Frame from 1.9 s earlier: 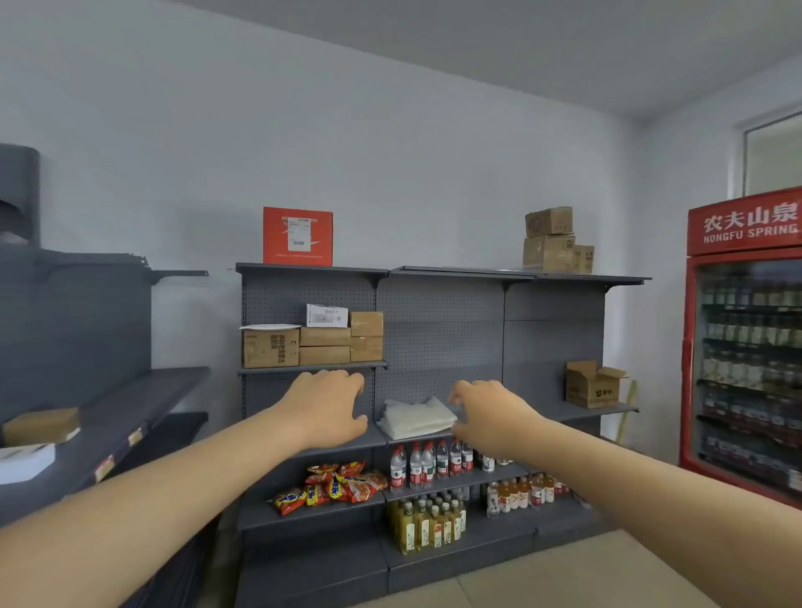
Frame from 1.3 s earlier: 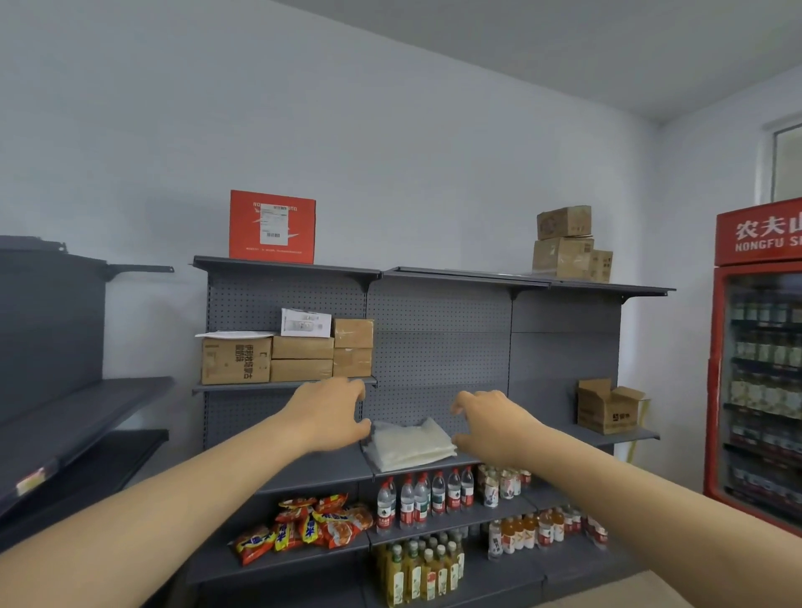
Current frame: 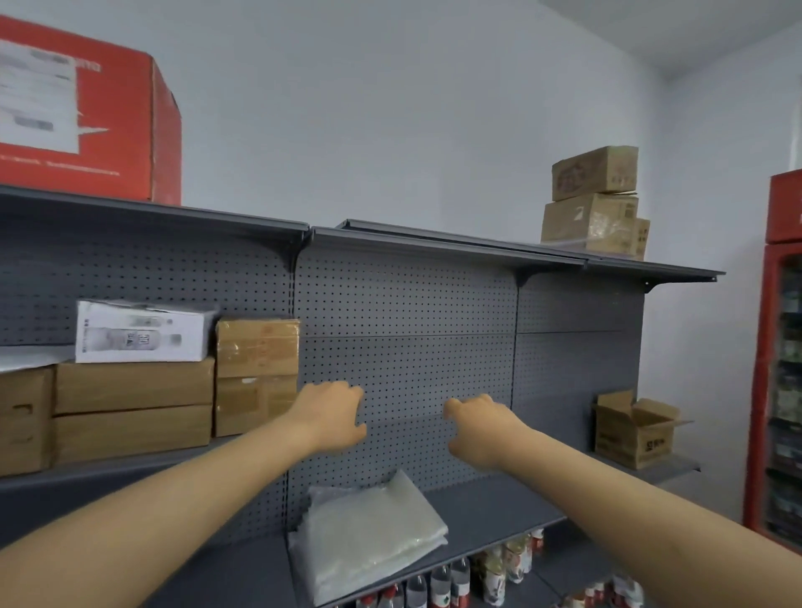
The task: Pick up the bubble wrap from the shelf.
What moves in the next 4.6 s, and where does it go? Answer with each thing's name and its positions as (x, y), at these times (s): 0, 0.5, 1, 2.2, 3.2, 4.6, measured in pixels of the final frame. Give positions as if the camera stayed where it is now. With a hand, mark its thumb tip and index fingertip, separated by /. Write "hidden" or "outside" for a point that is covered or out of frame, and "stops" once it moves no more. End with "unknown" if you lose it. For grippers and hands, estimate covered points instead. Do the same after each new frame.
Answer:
stack of bubble wrap sheets: (368, 534) (368, 534) (368, 534) (372, 543) (370, 571) (465, 533)
left hand: (370, 418)/(357, 402) (376, 396)/(365, 387) (373, 380)/(364, 375) (350, 474)/(339, 472) (323, 546)/(318, 556) (416, 480)/(413, 482)
right hand: (457, 433)/(451, 412) (429, 404)/(427, 390) (409, 385)/(410, 376) (396, 473)/(396, 466) (409, 505)/(410, 514) (506, 509)/(511, 518)

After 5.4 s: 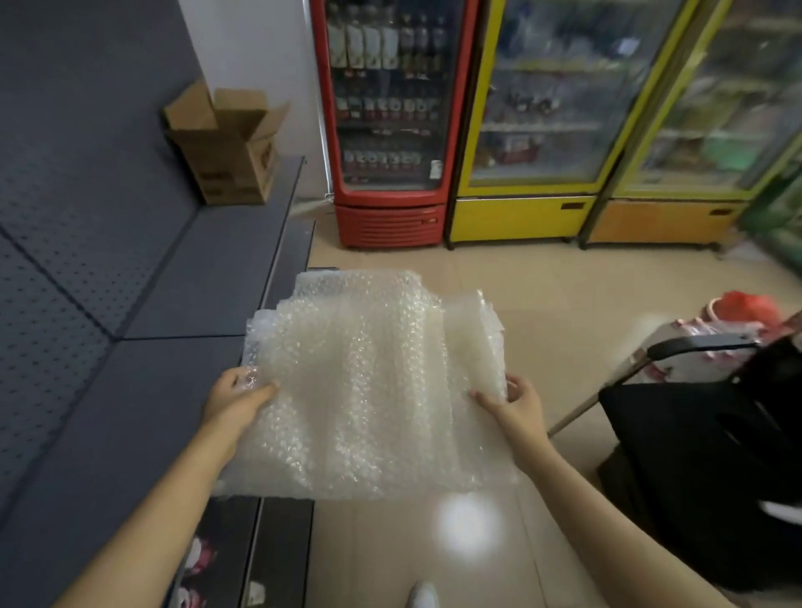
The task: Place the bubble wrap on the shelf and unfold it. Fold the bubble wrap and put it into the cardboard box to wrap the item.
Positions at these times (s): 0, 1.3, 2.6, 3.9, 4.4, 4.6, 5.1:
stack of bubble wrap sheets: (370, 389) (389, 185) (240, 172) (214, 154) stops
left hand: (280, 383)/(258, 374) (332, 210)/(315, 200) (207, 249)/(178, 260) (242, 202)/(219, 194) (247, 220)/(221, 212) (244, 222)/(216, 213) (241, 225)/(217, 215)
right hand: (469, 390)/(493, 375) (446, 210)/(461, 205) (255, 179)/(255, 175) (242, 193)/(238, 181) (240, 187)/(237, 187) (231, 184)/(227, 182) (243, 190)/(226, 181)

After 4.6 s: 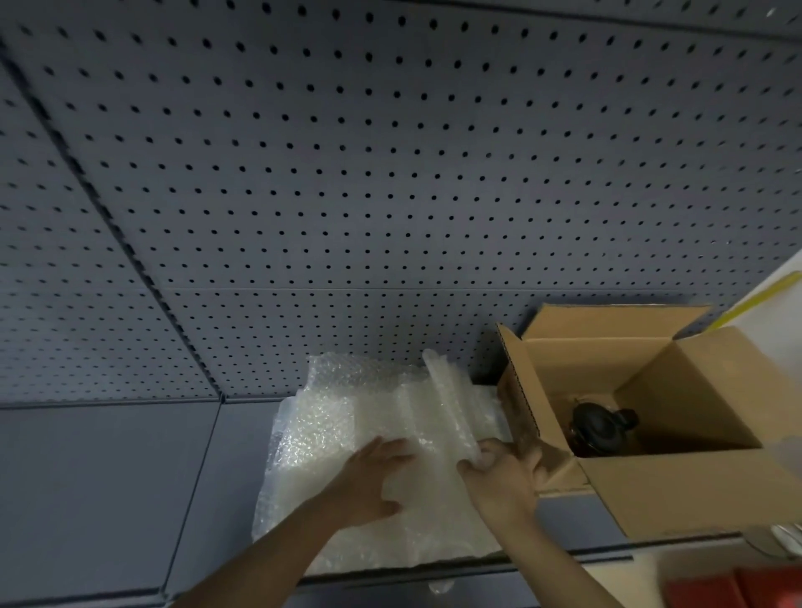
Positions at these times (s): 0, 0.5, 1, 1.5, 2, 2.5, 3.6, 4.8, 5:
bubble wrap sheet: (401, 449) (384, 447) (371, 445) (323, 463) (331, 467) (336, 461) (353, 477) (373, 459) (373, 459)
left hand: (402, 504)/(413, 446) (398, 499)/(410, 448) (377, 493)/(376, 454) (244, 454)/(262, 441) (310, 474)/(322, 445) (312, 473)/(324, 444) (316, 470)/(337, 439) (340, 490)/(360, 436) (339, 490)/(361, 437)
right hand: (458, 461)/(470, 447) (445, 492)/(464, 447) (376, 452)/(381, 428) (285, 498)/(299, 485) (362, 476)/(352, 464) (368, 473)/(388, 454) (372, 585)/(375, 472) (396, 585)/(408, 480) (413, 574)/(407, 480)

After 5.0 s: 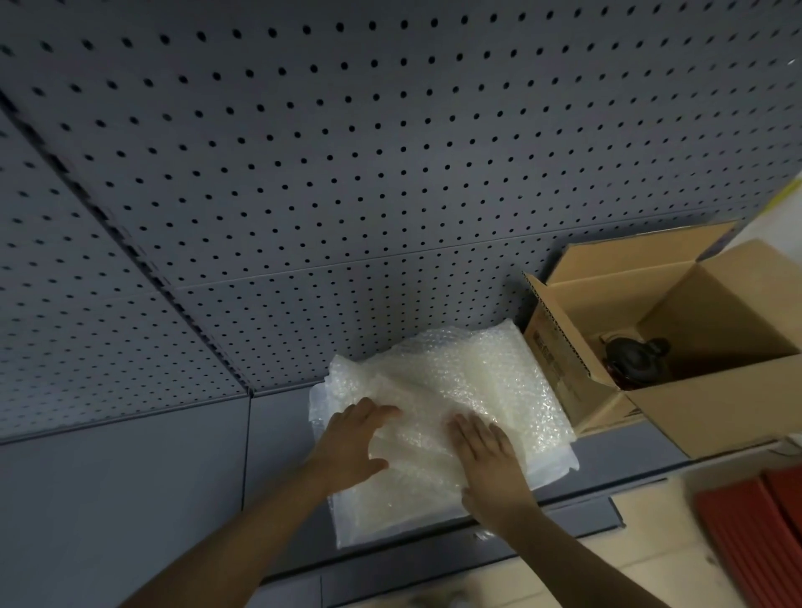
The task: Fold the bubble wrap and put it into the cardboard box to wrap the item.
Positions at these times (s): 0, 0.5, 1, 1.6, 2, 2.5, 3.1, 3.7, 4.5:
bubble wrap sheet: (416, 426) (426, 420) (447, 409) (515, 371) outside outside outside (801, 165) outside
left hand: (390, 461)/(401, 407) (401, 454)/(406, 406) (407, 402)/(411, 387) (481, 366)/(480, 334) outside outside outside (742, 144)/(765, 110) (753, 199)/(770, 172)
right hand: (475, 526)/(453, 440) (490, 452)/(451, 408) (508, 434)/(485, 392) (595, 392)/(561, 346) outside outside outside outside outside/(793, 189)

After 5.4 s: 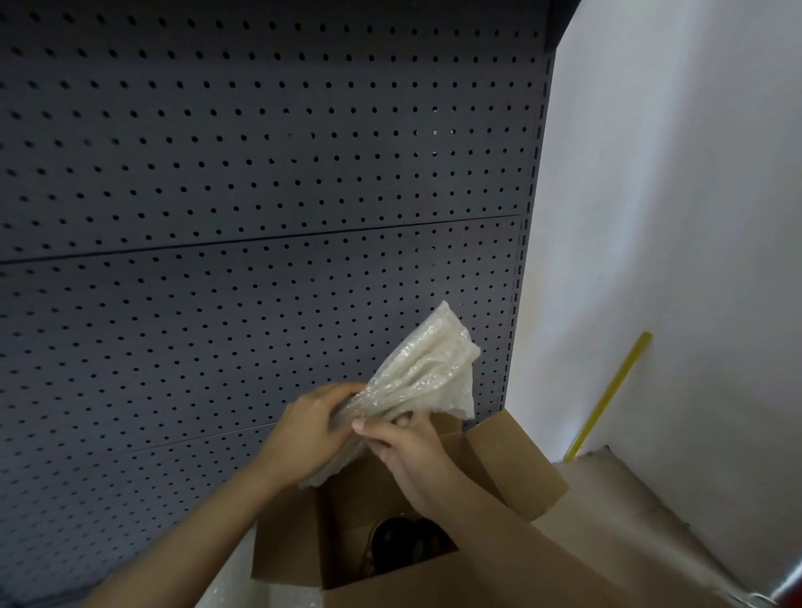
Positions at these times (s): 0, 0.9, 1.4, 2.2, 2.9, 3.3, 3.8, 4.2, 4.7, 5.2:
bubble wrap sheet: (401, 386) (377, 404) (364, 440) (349, 476) (392, 484) (414, 510) (444, 511) (446, 521) (446, 522) (423, 545)
glass teapot with black lid: (401, 545) (401, 545) (401, 545) (401, 545) (401, 545) hidden hidden hidden (404, 508) (404, 517)
left hand: (366, 411)/(375, 384) (345, 427)/(356, 378) (341, 441)/(352, 412) (344, 474)/(356, 463) (366, 507)/(389, 446) (390, 513)/(401, 486) (390, 524)/(406, 485) (389, 534)/(405, 493) (388, 537)/(404, 508) (390, 560)/(398, 546)
right hand: (354, 431)/(381, 378) (378, 493)/(411, 411) (414, 470)/(373, 436) (385, 459)/(378, 415) (418, 476)/(428, 437) (441, 484)/(445, 465) (431, 486)/(423, 490) unknown

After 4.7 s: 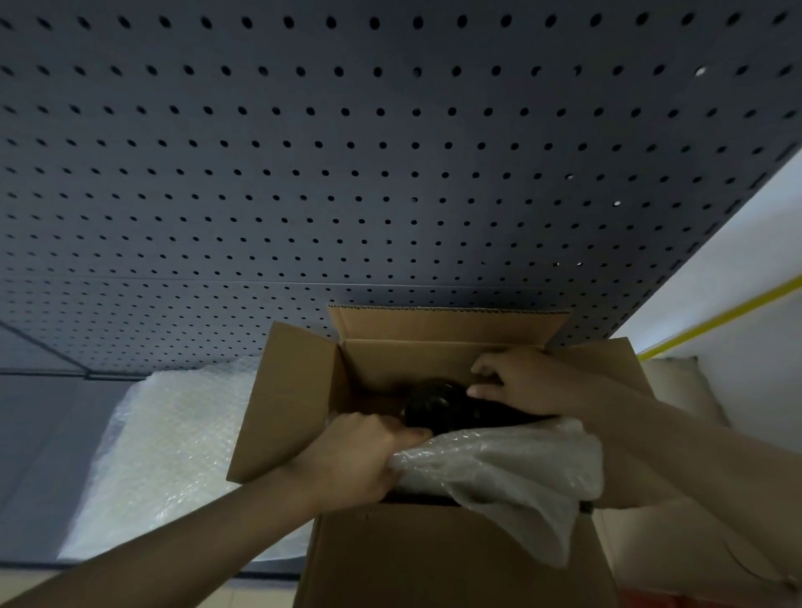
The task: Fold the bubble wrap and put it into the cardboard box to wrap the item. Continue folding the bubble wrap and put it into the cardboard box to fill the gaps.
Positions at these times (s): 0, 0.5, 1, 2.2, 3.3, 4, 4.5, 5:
bubble wrap sheet: (489, 474) (452, 477) (441, 482) (434, 480) stops
bubble wrap sheet: hidden hidden hidden (81, 502) (199, 454) (133, 447) (166, 443) (107, 422)
left hand: (409, 461)/(437, 432) (405, 484)/(421, 465) (400, 480)/(421, 483) (82, 479)/(112, 456) (148, 505)/(180, 458) (117, 477)/(137, 436) (164, 412)/(208, 420) (109, 397)/(173, 421)
right hand: (464, 394)/(466, 373) (508, 478)/(472, 449) (497, 478)/(474, 486) (109, 456)/(108, 446) (254, 477)/(283, 456) (139, 481)/(185, 445) (184, 495)/(202, 457) (89, 485)/(118, 439)

